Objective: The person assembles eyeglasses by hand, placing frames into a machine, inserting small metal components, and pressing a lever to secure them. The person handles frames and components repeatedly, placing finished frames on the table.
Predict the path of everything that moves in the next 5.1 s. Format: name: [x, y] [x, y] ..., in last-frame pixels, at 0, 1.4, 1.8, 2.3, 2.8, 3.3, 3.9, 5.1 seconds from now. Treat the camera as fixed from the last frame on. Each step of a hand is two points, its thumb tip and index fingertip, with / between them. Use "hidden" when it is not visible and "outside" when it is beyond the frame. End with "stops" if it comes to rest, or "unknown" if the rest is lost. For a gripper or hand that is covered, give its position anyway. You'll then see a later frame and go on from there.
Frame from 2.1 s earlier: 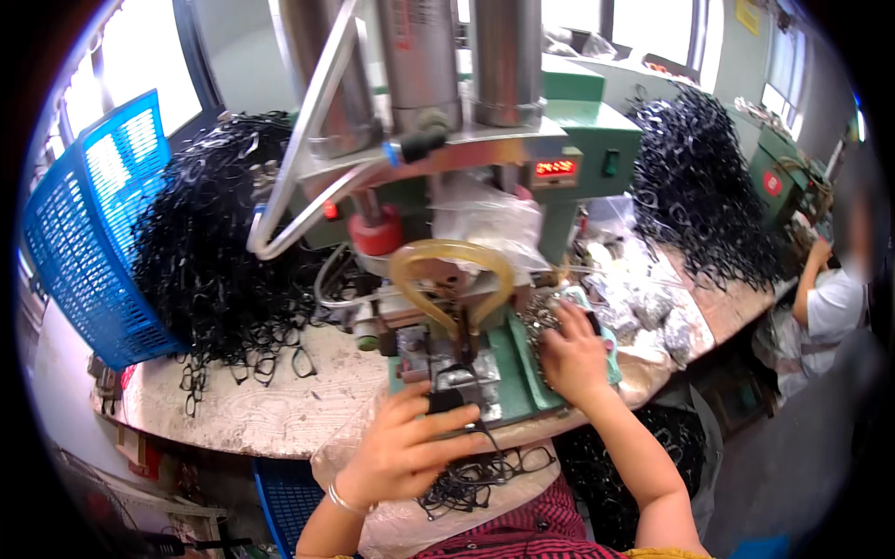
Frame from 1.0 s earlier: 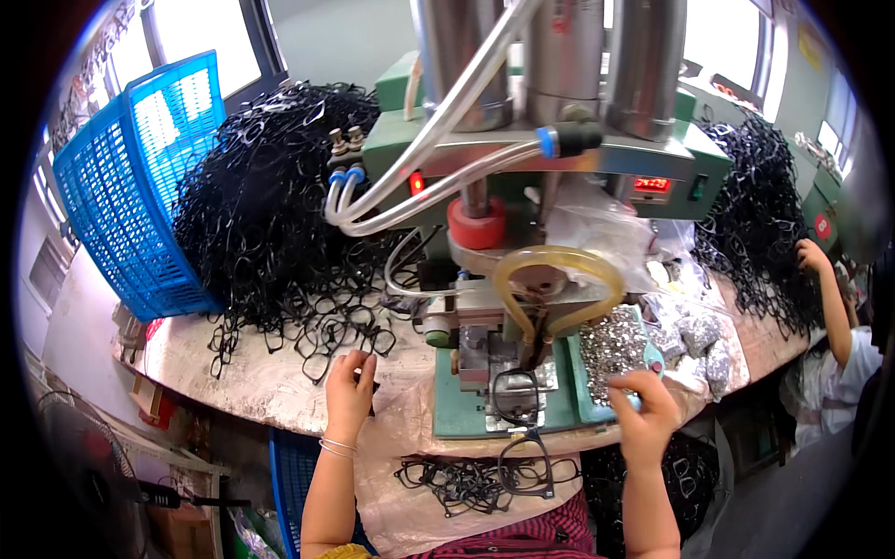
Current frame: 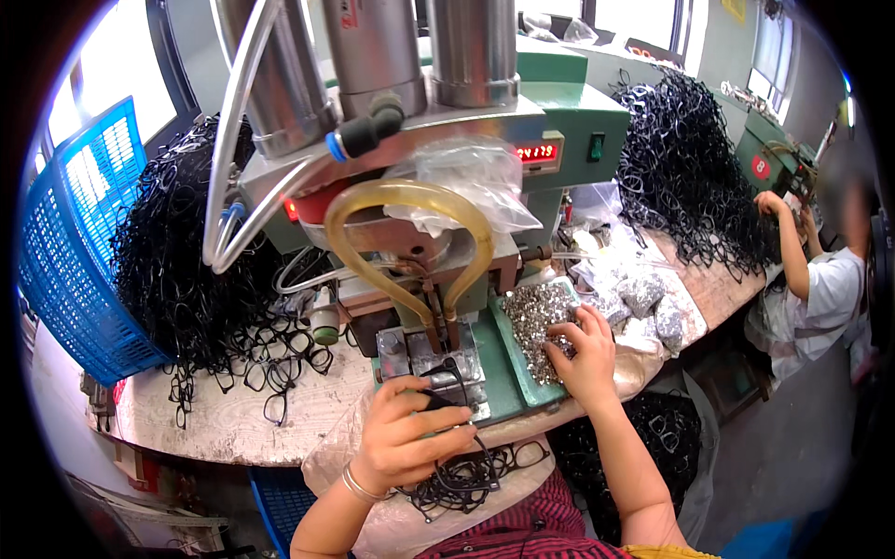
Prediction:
black eyeglass frame: hidden [264, 357] [319, 380] [446, 427] [453, 421] [454, 428] [454, 428] hidden
black eyeglass frame: hidden hidden hidden hidden hidden hidden [307, 370] [303, 342]
left hand: [465, 440]/[470, 432] [267, 355]/[254, 355] [296, 383]/[298, 373] [442, 439]/[451, 431] [449, 445]/[465, 435] [337, 415]/[329, 398] [310, 378]/[311, 371] [330, 358]/[321, 345]
right hand: [552, 343]/[557, 332] [573, 364]/[573, 354] [462, 356]/[477, 319] [541, 346]/[543, 330] [553, 364]/[555, 357] [554, 343]/[558, 339] [540, 326]/[541, 318] [444, 362]/[465, 323]

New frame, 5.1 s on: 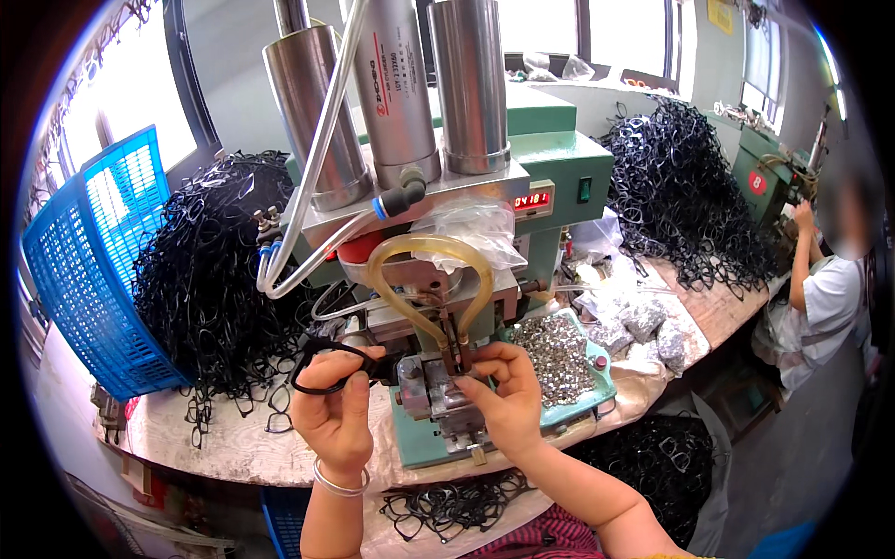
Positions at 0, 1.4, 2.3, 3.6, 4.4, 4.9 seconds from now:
black eyeglass frame: [336, 363] hidden [465, 447] hidden hidden hidden
black eyeglass frame: hidden hidden [323, 397] [338, 373] [465, 442] [465, 442]
left hand: [361, 376]/[353, 364] [286, 415]/[277, 426] [314, 395]/[319, 394] [347, 383]/[349, 373] [424, 487]/[427, 474] [324, 375]/[314, 378]
right hand: [458, 385]/[477, 352] [557, 348]/[556, 340] [480, 377]/[497, 333] [474, 381]/[483, 349] [537, 358]/[537, 352] [539, 346]/[539, 341]

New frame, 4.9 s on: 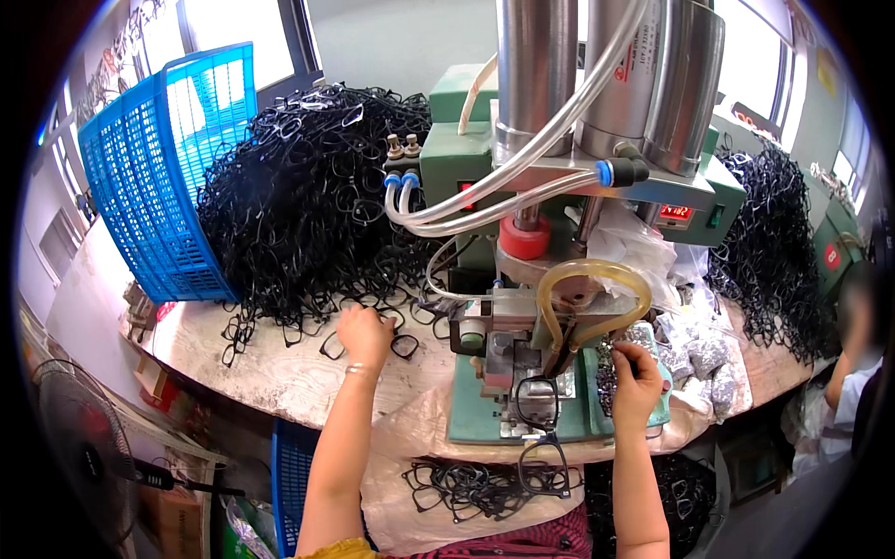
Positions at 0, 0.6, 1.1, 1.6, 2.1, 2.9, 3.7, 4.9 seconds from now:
black eyeglass frame: [371, 344] [372, 374] [360, 343] [405, 348] [537, 429] [539, 436] [539, 436] hidden
black eyeglass frame: hidden hidden hidden hidden hidden hidden [390, 329] [530, 431]
left hand: [387, 324]/[376, 325] [386, 357]/[373, 363] [379, 348]/[368, 348] [394, 343]/[393, 338] [570, 483]/[536, 481] [312, 337]/[310, 327] [402, 337]/[403, 338] [528, 448]/[547, 441]
right hand: [616, 355]/[618, 350] [574, 364]/[579, 349] [552, 374]/[571, 340] [632, 411]/[644, 400] [643, 364]/[645, 362] [642, 373]/[645, 366] [574, 369]/[585, 355] [653, 361]/[656, 362]

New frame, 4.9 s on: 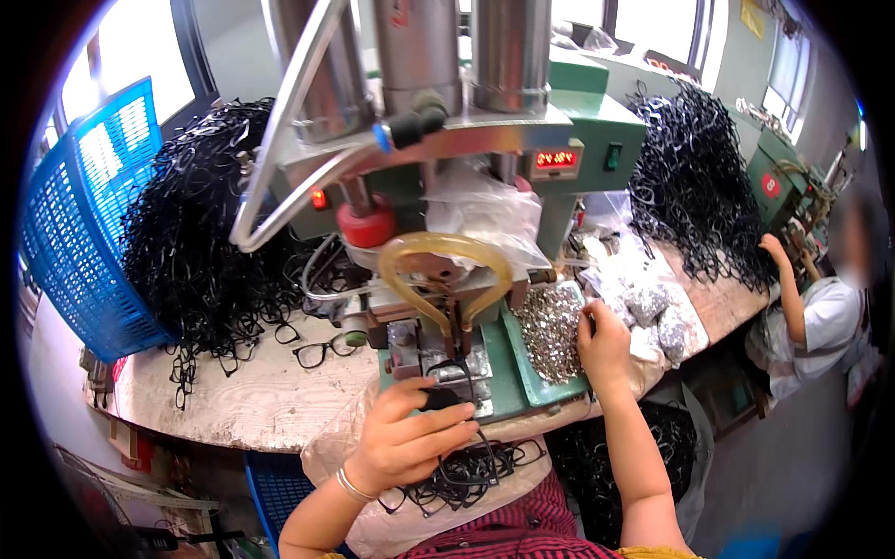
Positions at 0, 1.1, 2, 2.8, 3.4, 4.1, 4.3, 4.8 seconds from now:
black eyeglass frame: hidden [279, 341] [415, 409] [458, 426] [458, 426] [458, 426] hidden hidden
black eyeglass frame: hidden hidden hidden hidden [319, 343] [284, 369] [320, 383] [458, 420]
left hand: [456, 436]/[471, 426] [275, 335]/[275, 337] [432, 438]/[429, 423] [246, 420]/[237, 400] [315, 362]/[316, 350] [276, 359]/[282, 350] [311, 386]/[320, 382] [469, 445]/[481, 426]
right hand: [583, 318]/[587, 318] [547, 360]/[547, 352] [508, 357]/[506, 336] [598, 307]/[596, 305] [587, 362]/[590, 357] [455, 358]/[472, 313] [466, 372]/[476, 327] [530, 351]/[531, 339]

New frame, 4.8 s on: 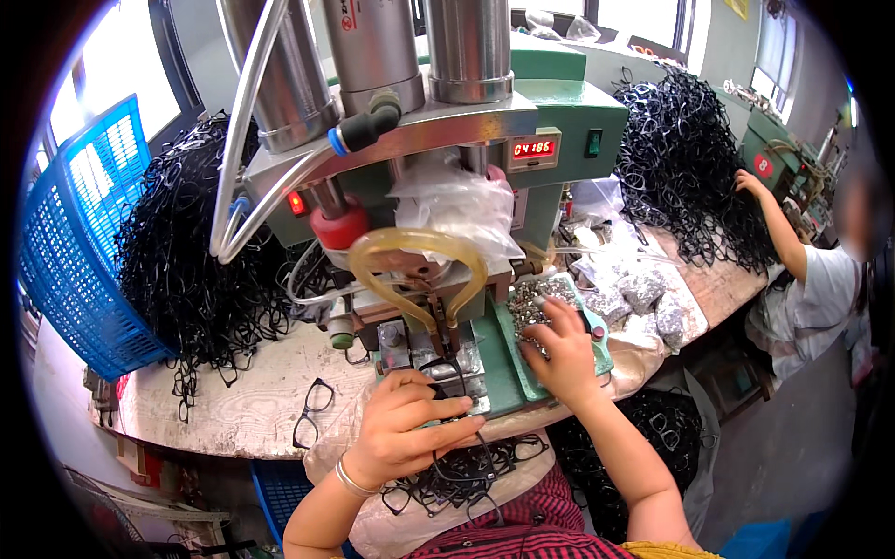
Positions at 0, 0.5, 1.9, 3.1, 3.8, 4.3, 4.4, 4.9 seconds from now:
black eyeglass frame: [312, 412] [314, 410] [357, 420] [454, 422] [454, 422] hidden hidden hidden
black eyeglass frame: hidden hidden hidden [325, 366] [321, 374] [356, 410] [414, 430] [455, 415]
left hand: [468, 442]/[478, 422] [306, 429]/[295, 424] [399, 434]/[363, 445] [333, 366]/[316, 355] [311, 369]/[317, 365] [325, 448]/[328, 443] [402, 449]/[406, 441] [454, 437]/[466, 424]
right hand: [528, 344]/[529, 331] [590, 317]/[581, 313] [454, 369]/[471, 315] [539, 317]/[539, 309] [470, 342]/[476, 320] [457, 363]/[466, 314] [477, 363]/[477, 322] [526, 340]/[527, 332]

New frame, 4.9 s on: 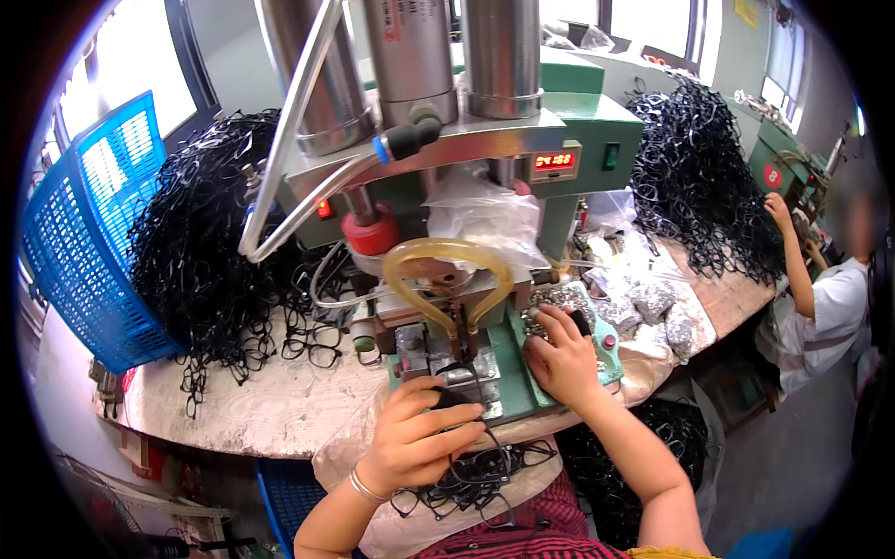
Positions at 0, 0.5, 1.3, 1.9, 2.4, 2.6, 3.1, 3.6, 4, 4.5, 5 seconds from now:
black eyeglass frame: [310, 352] [310, 352] [308, 378] [469, 498] [467, 423] [472, 425] [466, 421] [466, 421] [466, 421] hidden hidden
clear eyeglass frame: hidden hidden hidden hidden hidden hidden hidden [271, 384] [340, 394] [464, 404] [471, 422]
left hand: [466, 441]/[479, 428] [268, 384]/[270, 373] [309, 371]/[316, 378] [440, 438]/[459, 452] [476, 403]/[489, 420] [454, 449]/[481, 455] [309, 464]/[307, 453] [262, 376]/[262, 381] [284, 377]/[304, 390] [510, 463]/[486, 462] [480, 479]/[453, 473]
right hand: [537, 348]/[539, 340] [591, 328]/[592, 322] [494, 352]/[497, 335] [491, 371]/[496, 328] [542, 349]/[544, 340] [561, 330]/[563, 322] [572, 325]/[569, 318] [566, 355]/[566, 345] [474, 358]/[493, 312] [543, 345]/[541, 328] [527, 328]/[530, 320]

